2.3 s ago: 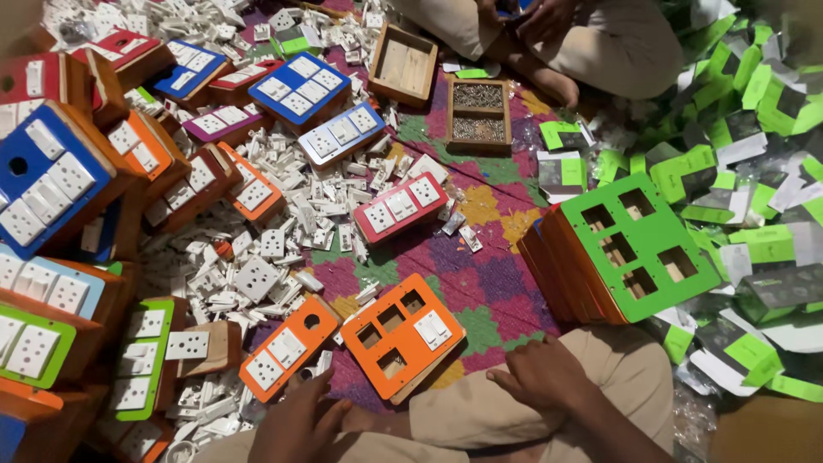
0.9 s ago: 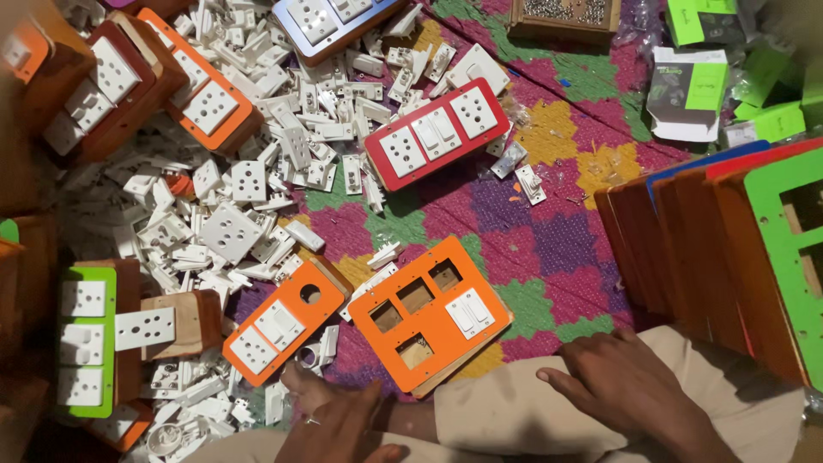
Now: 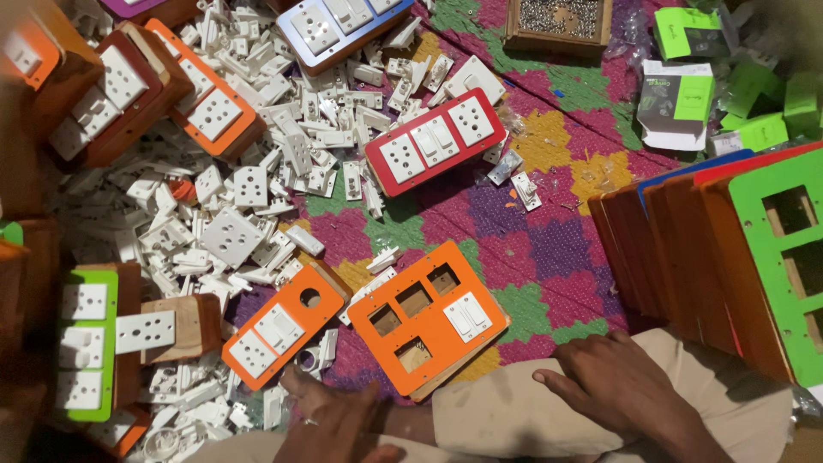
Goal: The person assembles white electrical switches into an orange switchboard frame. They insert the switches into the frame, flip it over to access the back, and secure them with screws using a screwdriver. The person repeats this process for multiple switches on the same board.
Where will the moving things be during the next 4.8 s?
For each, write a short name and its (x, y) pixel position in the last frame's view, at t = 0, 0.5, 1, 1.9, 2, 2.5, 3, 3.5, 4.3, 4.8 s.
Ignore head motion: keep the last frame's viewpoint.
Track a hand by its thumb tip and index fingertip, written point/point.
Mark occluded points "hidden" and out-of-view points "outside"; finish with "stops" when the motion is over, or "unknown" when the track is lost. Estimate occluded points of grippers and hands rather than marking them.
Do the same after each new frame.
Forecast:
orange switchboard frame with square cutouts: (428, 319) (422, 299) (446, 270) (516, 294) (527, 316) (439, 354) (405, 313) (411, 341) (438, 394) (429, 401)
shallow wooden switchboard box: (432, 325) (426, 311) (445, 294) (442, 317) stops
left hand: (396, 446)/(372, 381) (375, 311)/(335, 288) (424, 302)/(378, 254) (521, 391)/(462, 332) (538, 424)/(481, 369) (395, 443)/(377, 399) (409, 419)/(411, 379) (418, 405)/(421, 389) (400, 457)/(414, 405) (379, 446)/(360, 398)
right hand: (540, 374)/(572, 373) (473, 296)/(477, 255) (457, 248)/(472, 220) (554, 241)/(543, 231) (564, 260)/(555, 249) (543, 323)/(517, 294) (505, 360)/(491, 326) (449, 411)/(454, 366) (446, 432)/(435, 410) (425, 427)/(408, 417)

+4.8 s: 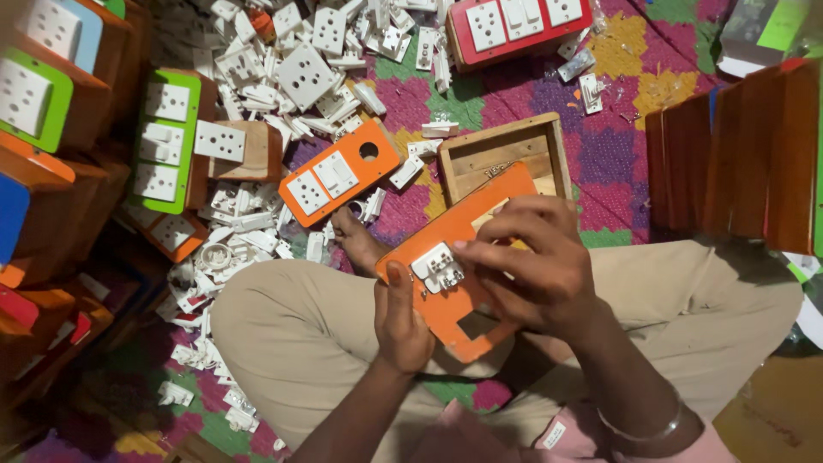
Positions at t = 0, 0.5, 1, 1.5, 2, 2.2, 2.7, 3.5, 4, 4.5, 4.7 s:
orange switchboard frame with square cutouts: (469, 261) (481, 237) (475, 230) (471, 232) (474, 236) (471, 235) (466, 237) (509, 155) (379, 163) (299, 155) (381, 177)
left hand: (419, 286)/(401, 252) (418, 211)/(458, 216) (417, 192)/(459, 186) (412, 192)/(454, 190) (413, 199)/(452, 195) (407, 192)/(442, 186) (399, 197)/(415, 224) (467, 245)/(398, 179) (384, 219)/(367, 198) (298, 209)/(308, 183) (336, 214)/(353, 199)
right hand: (471, 268)/(465, 244) (489, 223)/(483, 198) (467, 203)/(475, 188) (464, 203)/(476, 189) (464, 214)/(473, 199) (481, 207)/(487, 195) (464, 227)/(474, 213) (601, 198)/(583, 182) (634, 149)/(600, 145) (495, 185)/(501, 180) (486, 197)/(490, 187)

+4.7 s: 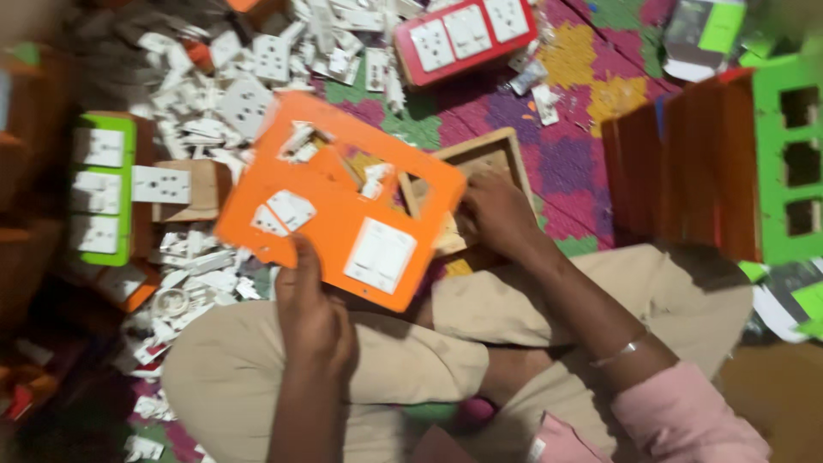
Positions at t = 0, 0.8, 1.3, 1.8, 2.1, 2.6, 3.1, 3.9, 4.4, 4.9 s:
orange switchboard frame with square cutouts: (341, 202) (457, 310) (365, 249) (425, 206) (432, 219) (460, 246) (476, 279) (465, 293) (461, 299) (350, 256)
white rocker switch: hidden hidden (461, 122) (563, 213) (528, 220) (550, 222) (450, 258) (451, 271) (451, 275) (315, 238)
left hand: (296, 245)/(314, 225) (404, 323)/(402, 320) (302, 257)/(326, 236) (342, 243)/(371, 211) (353, 246)/(394, 214) (376, 243)/(414, 226) (405, 265)/(444, 237) (438, 281)/(454, 259) (434, 282)/(450, 257) (299, 251)/(302, 222)
right hand: (453, 209)/(456, 198) (333, 104)/(325, 89) (485, 142)/(470, 118) (576, 242)/(566, 212) (541, 242)/(533, 215) (572, 239)/(565, 213) (490, 265)/(466, 240) (478, 279)/(467, 253) (487, 285)/(483, 261) (474, 216)/(482, 212)

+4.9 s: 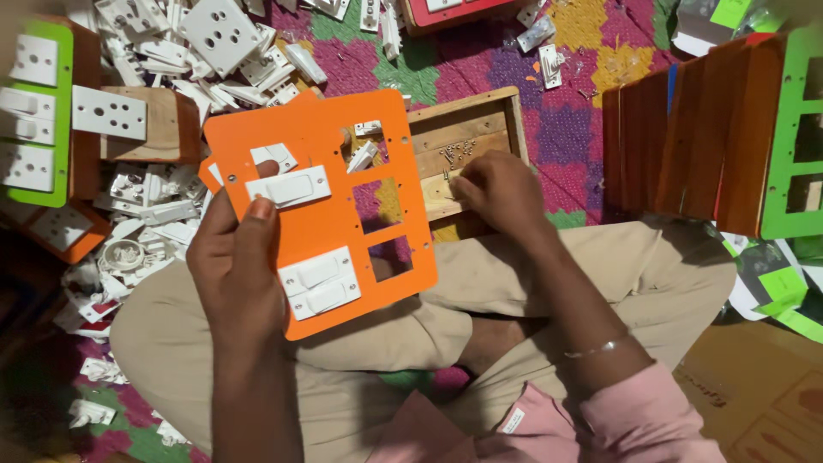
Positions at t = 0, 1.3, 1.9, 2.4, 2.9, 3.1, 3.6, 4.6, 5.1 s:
orange switchboard frame with square cutouts: (328, 212) (436, 239) (436, 249) (442, 252) (436, 254) (437, 254) (432, 257) stops
white rocker switch: (289, 189) (409, 216) (421, 227) (433, 236) (432, 236) (434, 239) (430, 240) stops
small metal screw: hidden (471, 211) (445, 227) (458, 241) (456, 244) (455, 244) (452, 247) hidden hidden
left hand: (270, 202)/(274, 170) (388, 225)/(404, 200) (405, 238)/(412, 210) (413, 247)/(419, 217) stops
right hand: (457, 183)/(466, 180) (500, 223)/(500, 202) (460, 241)/(452, 219) (464, 253)/(472, 160) (463, 249)/(469, 179) (462, 250)/(469, 181) (457, 256)/(463, 186) (458, 257)/(462, 187) (464, 249)/(467, 190)

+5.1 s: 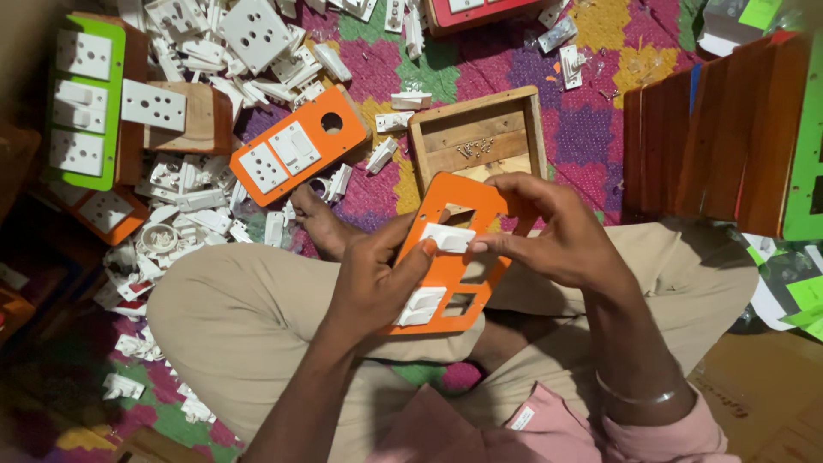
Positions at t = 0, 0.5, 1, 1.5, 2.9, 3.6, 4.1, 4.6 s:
orange switchboard frame with square cutouts: (450, 256) (451, 256) (450, 254) (448, 255) (395, 216) (466, 248) (458, 252) (467, 254)
white rocker switch: (447, 239) (451, 238) (448, 238) (447, 239) (368, 191) (449, 227) (460, 233) (468, 237)
left hand: (433, 244)/(442, 218) (433, 242)/(441, 214) (432, 244)/(443, 216) (429, 242)/(439, 220) (341, 209)/(354, 173) (439, 238)/(447, 200) (446, 248)/(449, 196) (450, 250)/(448, 201)
right hand: (482, 246)/(487, 188) (479, 250)/(485, 190) (475, 253)/(480, 196) (477, 249)/(485, 190) (468, 183)/(480, 174) (461, 250)/(455, 231) (464, 250)/(467, 219) (460, 248)/(466, 169)

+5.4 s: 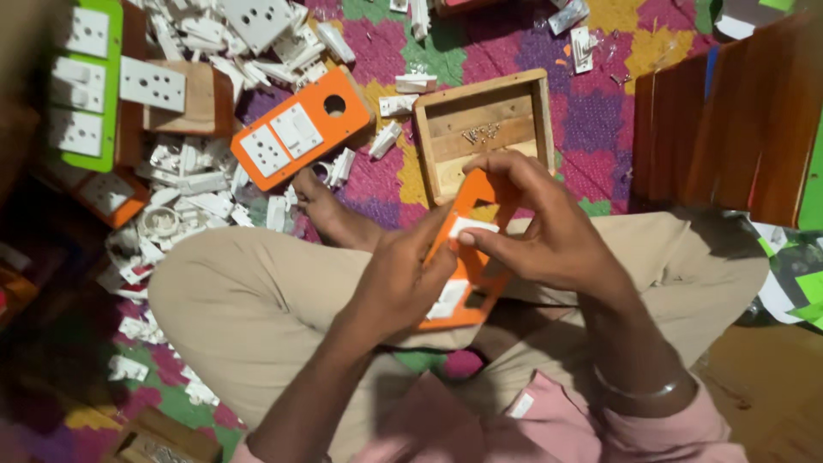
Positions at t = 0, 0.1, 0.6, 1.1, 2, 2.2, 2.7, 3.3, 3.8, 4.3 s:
orange switchboard frame with square cutouts: (468, 251) (471, 254) (463, 248) (455, 264) (464, 265) (467, 268) (464, 252) (497, 258) (510, 271) (425, 183)
white rocker switch: (473, 231) (478, 231) (469, 227) (459, 235) (467, 243) (469, 248) (458, 224) (491, 213) (489, 221) (485, 180)
left hand: (454, 244)/(465, 200) (456, 242)/(466, 202) (450, 243)/(457, 200) (449, 249)/(459, 201) (455, 237)/(457, 211) (456, 240)/(458, 216) (451, 213)/(443, 174) (483, 368)/(507, 231) (463, 339)/(512, 237) (416, 306)/(458, 219)
right hand: (465, 240)/(469, 170) (466, 236)/(470, 167) (462, 235)/(473, 170) (461, 244)/(466, 193) (478, 210)/(469, 211) (480, 215)/(470, 213) (502, 187)/(486, 184) (523, 161)/(506, 162) (504, 170)/(486, 165) (533, 155)/(514, 150)

